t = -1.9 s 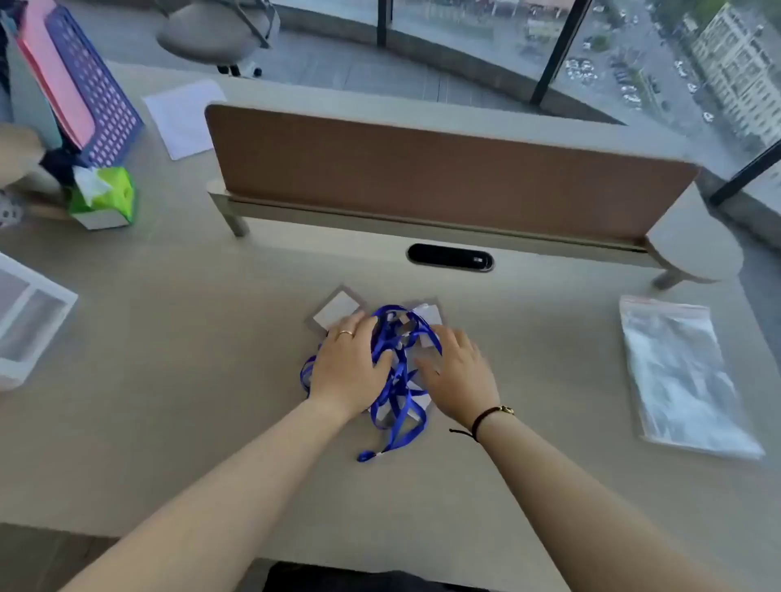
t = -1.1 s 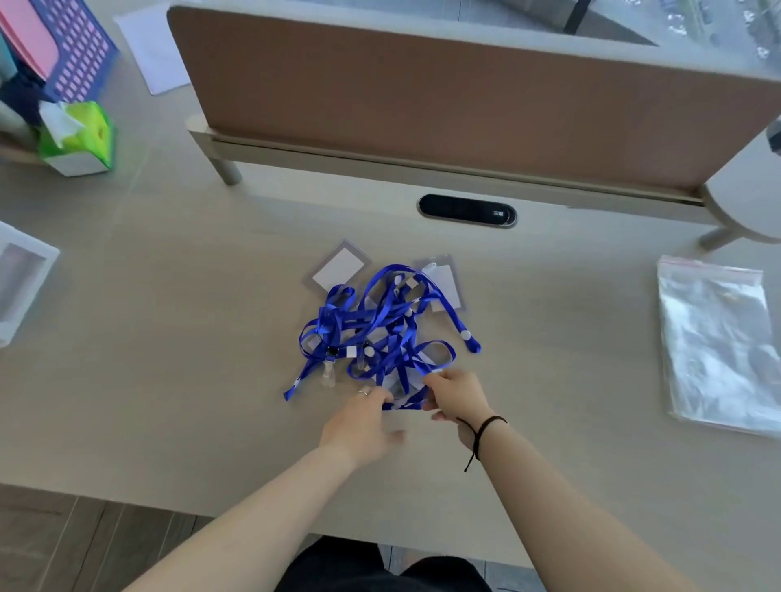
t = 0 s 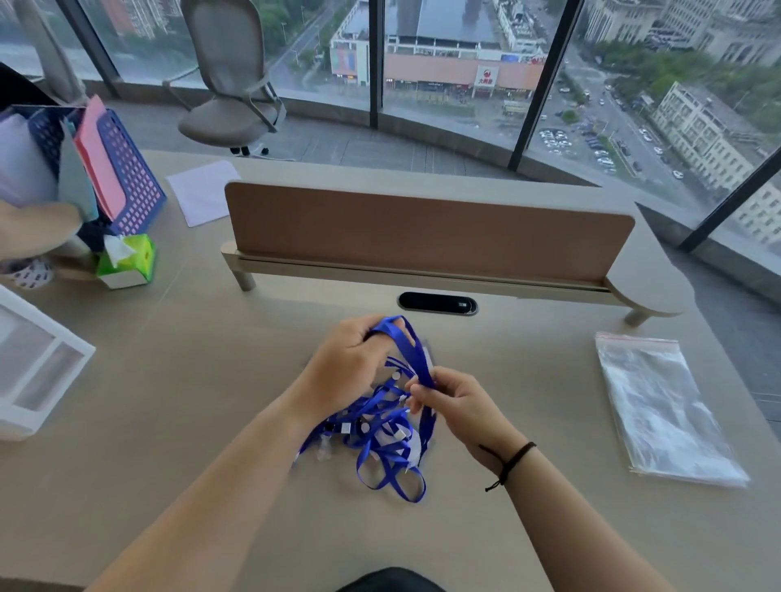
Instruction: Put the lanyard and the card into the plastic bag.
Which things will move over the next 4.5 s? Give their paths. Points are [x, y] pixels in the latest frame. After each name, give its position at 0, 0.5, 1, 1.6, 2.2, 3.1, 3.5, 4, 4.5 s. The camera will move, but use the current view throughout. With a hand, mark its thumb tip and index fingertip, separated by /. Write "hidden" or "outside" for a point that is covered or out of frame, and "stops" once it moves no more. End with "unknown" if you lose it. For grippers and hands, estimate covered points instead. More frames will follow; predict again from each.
blue lanyard: [405, 345] [399, 357] [399, 327] [380, 329] [367, 335] [397, 310] [422, 322] [534, 322] [633, 315]
white card in clear holder: [420, 363] [420, 363] [420, 363] [420, 363] [415, 359] [402, 354] [426, 364] [527, 359] [619, 349]
left hand: [389, 328]/[402, 350] [403, 417]/[397, 358] [392, 346]/[392, 366] [388, 331]/[386, 334] [370, 337]/[380, 335] [367, 305]/[416, 326] [427, 346]/[448, 352] [533, 341]/[544, 344] [626, 334]/[632, 337]
right hand: [413, 390]/[406, 394] [404, 343]/[398, 348] [421, 313]/[420, 319] [411, 352]/[414, 356] [405, 365]/[440, 364] [404, 355]/[418, 357] [425, 363]/[445, 370] [573, 368]/[576, 376] [658, 344]/[657, 352]

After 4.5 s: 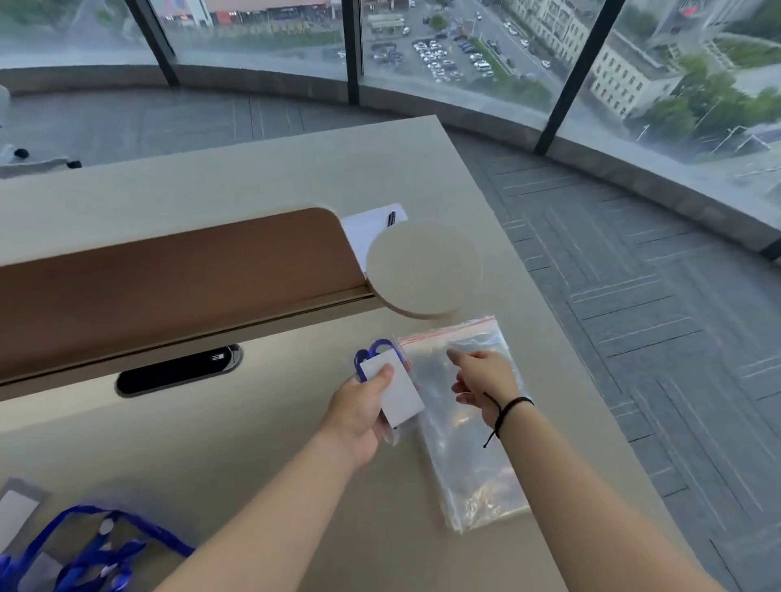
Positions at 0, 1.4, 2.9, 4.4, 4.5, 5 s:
blue lanyard: [375, 356] [387, 349] [335, 385] outside outside outside
white card in clear holder: [393, 387] [399, 384] [359, 414] outside outside outside
clear zip bag: [469, 425] [470, 420] [440, 394] outside outside outside
left hand: [391, 370]/[402, 369] [403, 360]/[411, 358] [357, 397]/[357, 389] outside outside outside
right hand: [450, 352]/[451, 363] [446, 333]/[447, 347] [448, 402]/[453, 416] outside outside outside

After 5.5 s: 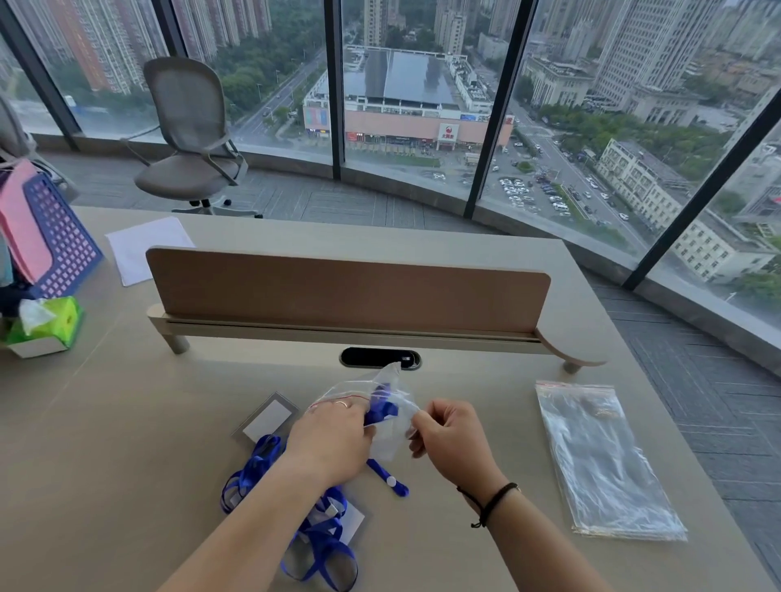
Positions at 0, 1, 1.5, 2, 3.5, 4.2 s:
blue lanyard: [381, 405] [389, 421] [344, 474] [397, 460] [89, 518] [119, 508]
white card in clear holder: hidden hidden [346, 498] [374, 457] [77, 503] [104, 495]
clear zip bag: [372, 417] [391, 408] [355, 456] [370, 435] [114, 447] [134, 445]
left hand: [373, 418]/[373, 405] [367, 410]/[372, 402] [316, 403]/[322, 370] [295, 406]/[298, 403] [58, 476]/[45, 484] [70, 494]/[63, 497]
right hand: [419, 420]/[417, 437] [432, 421]/[445, 403] [413, 426]/[430, 428] [430, 394]/[418, 402] [176, 379]/[173, 381] [177, 391]/[179, 413]

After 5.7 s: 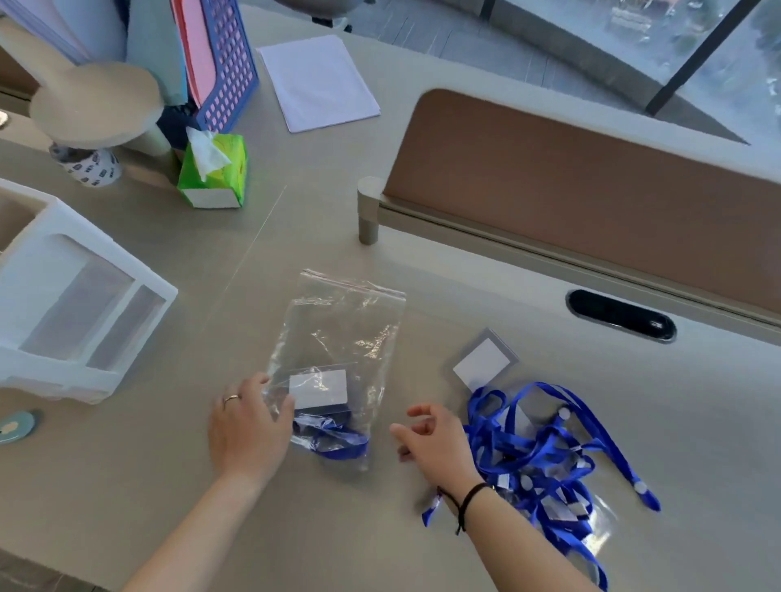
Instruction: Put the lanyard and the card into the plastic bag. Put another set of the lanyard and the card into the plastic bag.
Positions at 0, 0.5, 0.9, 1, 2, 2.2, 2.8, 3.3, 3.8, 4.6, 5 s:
blue lanyard: [580, 417] [580, 417] [580, 417] [579, 425] [698, 433] outside outside [749, 504] outside outside outside
white card in clear holder: [481, 364] [481, 364] [509, 370] [508, 370] [691, 426] outside outside outside outside outside outside
left hand: [288, 403]/[264, 386] [472, 384]/[463, 369] [514, 387]/[470, 377] [509, 389]/[477, 386] [699, 450]/[725, 432] outside outside outside outside outside outside
right hand: [394, 426]/[408, 414] [588, 489]/[598, 480] [624, 492]/[639, 470] [641, 501]/[650, 475] outside outside outside outside outside outside outside

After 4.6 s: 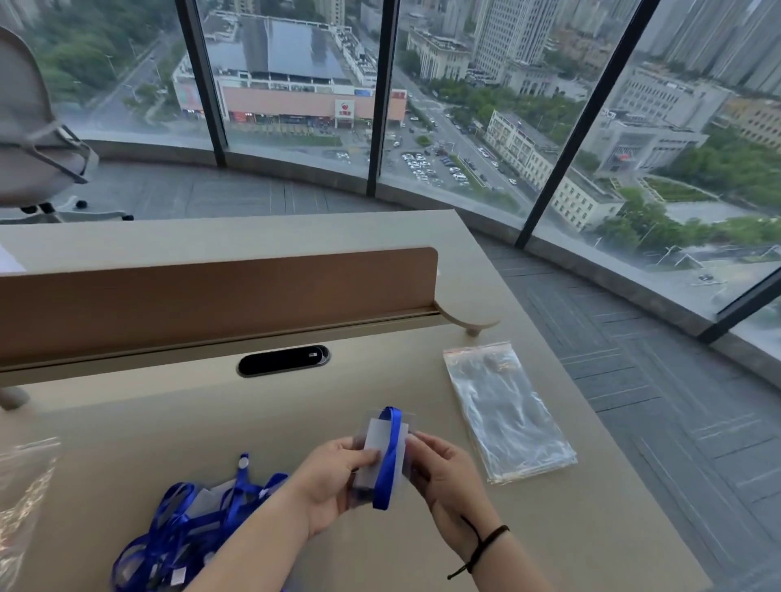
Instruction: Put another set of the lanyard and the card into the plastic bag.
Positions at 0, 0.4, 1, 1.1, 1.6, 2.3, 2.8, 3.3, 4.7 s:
blue lanyard: [388, 458] [464, 428] [464, 396] [460, 395] [452, 397] [456, 380] [427, 395] [382, 465] [404, 462]
white card in clear holder: [383, 454] [465, 422] [471, 390] [468, 389] [459, 390] [467, 372] [438, 387] [382, 443] hidden
clear zip bag: [505, 410] [505, 410] [505, 410] [505, 410] [498, 418] [516, 413] [467, 436] [431, 458] [420, 482]
left hand: [380, 453]/[389, 446] [475, 421]/[478, 421] [476, 388]/[473, 388] [472, 387]/[469, 386] [463, 389]/[460, 388] [472, 367]/[467, 370] [442, 388]/[450, 379] [388, 461]/[395, 454] [426, 475]/[397, 499]
right hand: [404, 446]/[395, 441] [467, 428]/[469, 415] [494, 369]/[494, 358] [490, 359]/[490, 345] [485, 349]/[483, 350] [494, 380]/[483, 361] [467, 426]/[450, 390] [428, 441]/[418, 392] [427, 452]/[414, 409]

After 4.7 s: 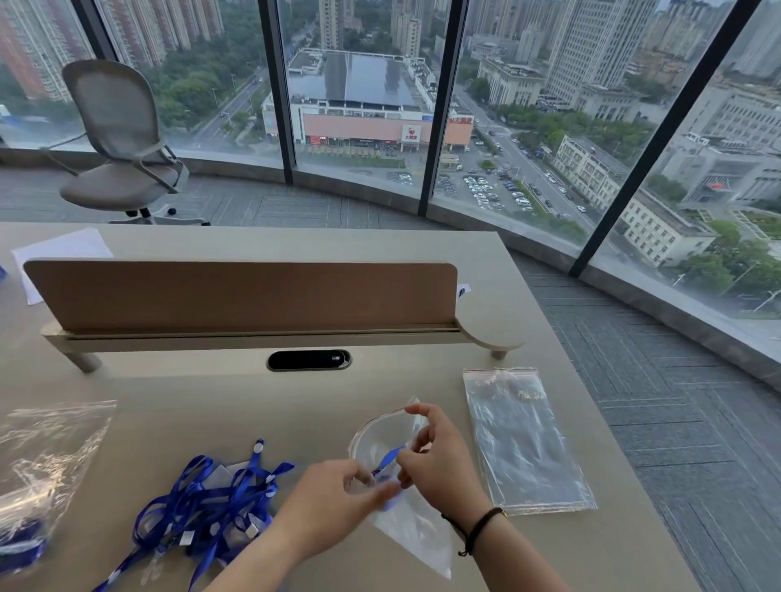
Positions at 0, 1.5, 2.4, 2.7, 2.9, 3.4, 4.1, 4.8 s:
blue lanyard: [387, 464] [346, 485] [237, 516] outside outside outside outside outside
clear zip bag: [403, 488] [355, 452] [237, 491] [53, 510] outside outside [4, 479] [12, 483]
left hand: [399, 476]/[374, 497] [289, 433]/[295, 428] [130, 495]/[136, 490] outside outside outside outside [18, 495]/[15, 471]
right hand: [410, 458]/[402, 413] [415, 425]/[423, 419] [284, 452]/[287, 451] [115, 469]/[111, 468] outside outside [90, 394]/[89, 392] [41, 508]/[60, 472]

